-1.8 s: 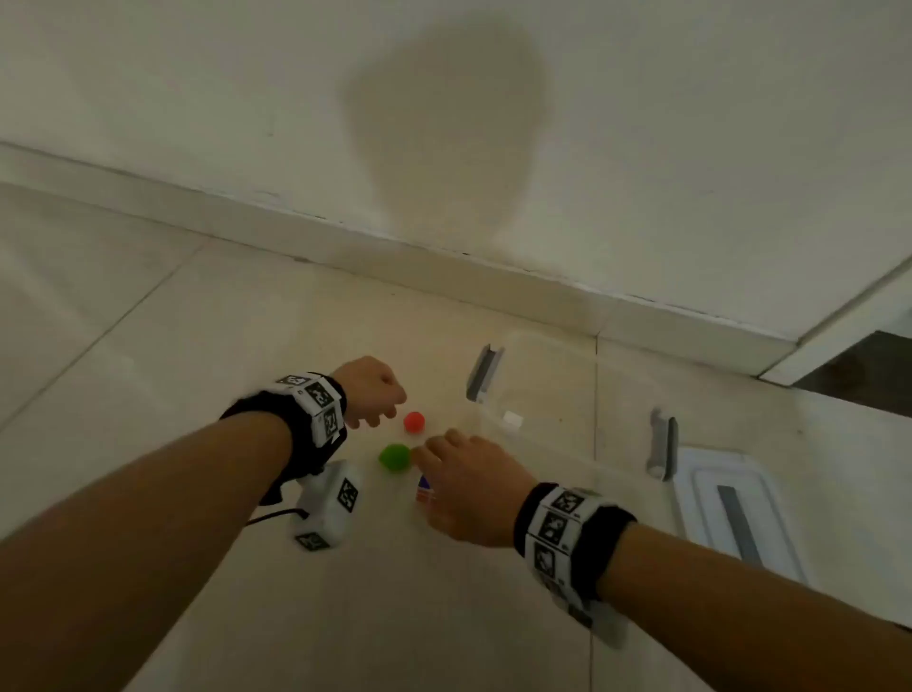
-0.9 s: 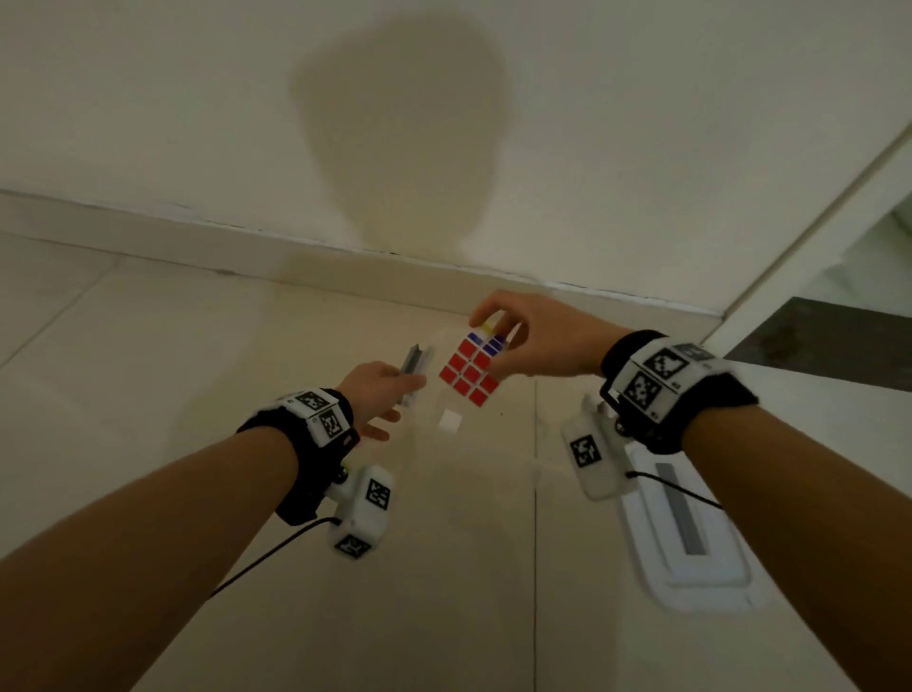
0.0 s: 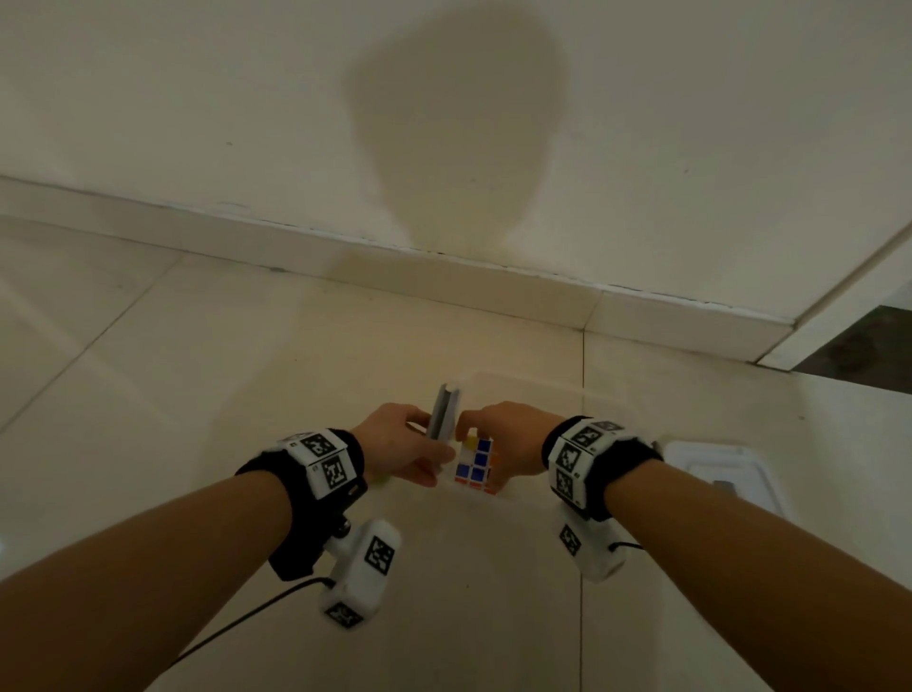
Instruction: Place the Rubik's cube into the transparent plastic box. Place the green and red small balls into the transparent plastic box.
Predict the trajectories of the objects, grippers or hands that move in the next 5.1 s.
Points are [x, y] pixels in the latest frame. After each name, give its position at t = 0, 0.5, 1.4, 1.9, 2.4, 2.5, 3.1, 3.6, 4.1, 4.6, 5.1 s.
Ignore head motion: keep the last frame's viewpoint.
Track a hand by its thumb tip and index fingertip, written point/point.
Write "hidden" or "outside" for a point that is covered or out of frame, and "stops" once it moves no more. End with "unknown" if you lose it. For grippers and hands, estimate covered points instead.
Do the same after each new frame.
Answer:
small green ball: [374, 474] [374, 474] [400, 403] [414, 363] [499, 415] [509, 436] [495, 440] stops
small red ball: [390, 431] [390, 431] [390, 431] [390, 431] [390, 431] [390, 431] [390, 431] [397, 431] [469, 346] [543, 463] [507, 487]
left hand: [454, 457]/[440, 432] [452, 455]/[443, 434] [384, 469]/[363, 446] [431, 340]/[417, 357] [411, 368]/[412, 385] [401, 379]/[401, 391] [412, 391]/[412, 399] [394, 431]/[398, 427] [480, 356]/[460, 344] [461, 390]/[441, 374] [470, 400]/[455, 387]
right hand: [486, 490]/[461, 437] [468, 483]/[490, 439] [491, 398]/[504, 402] [439, 357]/[446, 336] [479, 401]/[498, 411] [490, 418]/[512, 430] [488, 415]/[496, 431] [505, 384]/[510, 410] [476, 326]/[477, 348] [531, 460]/[534, 449] [507, 482]/[509, 474]

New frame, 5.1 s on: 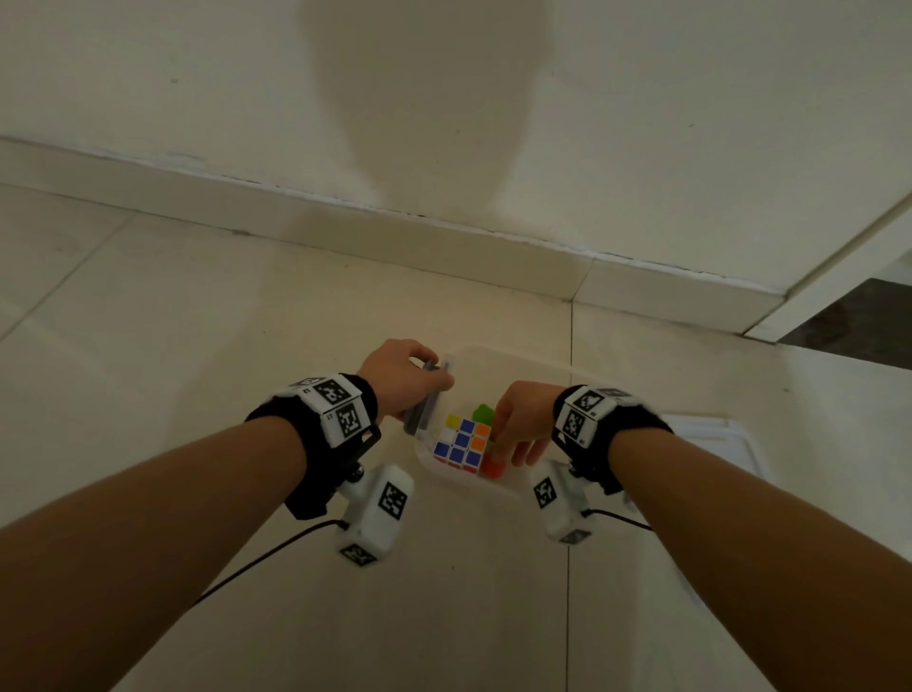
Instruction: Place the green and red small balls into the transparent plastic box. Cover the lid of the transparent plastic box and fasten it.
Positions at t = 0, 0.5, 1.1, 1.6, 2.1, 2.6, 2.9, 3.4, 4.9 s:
white lid with gray handle: [715, 451] [715, 451] [715, 451] [736, 511] [703, 340] [513, 408] [501, 420] [505, 423] [515, 427]
transparent plastic box: [522, 428] [519, 432] [550, 430] [555, 429] [535, 431] [496, 449] [491, 457] [497, 458] [507, 462]
left hand: [456, 376]/[439, 361] [448, 380]/[434, 368] [470, 385]/[464, 390] [475, 383]/[468, 388] [460, 371]/[454, 378] [403, 383]/[411, 377] [400, 379]/[413, 378] [427, 406]/[410, 404] [426, 400]/[395, 410]
right hand: [493, 461]/[496, 451] [525, 402]/[530, 411] [713, 436]/[732, 447] [706, 477]/[718, 476] [676, 336]/[695, 322] [500, 420]/[503, 380] [497, 430]/[488, 396] [501, 418]/[492, 396] [595, 424]/[625, 433]

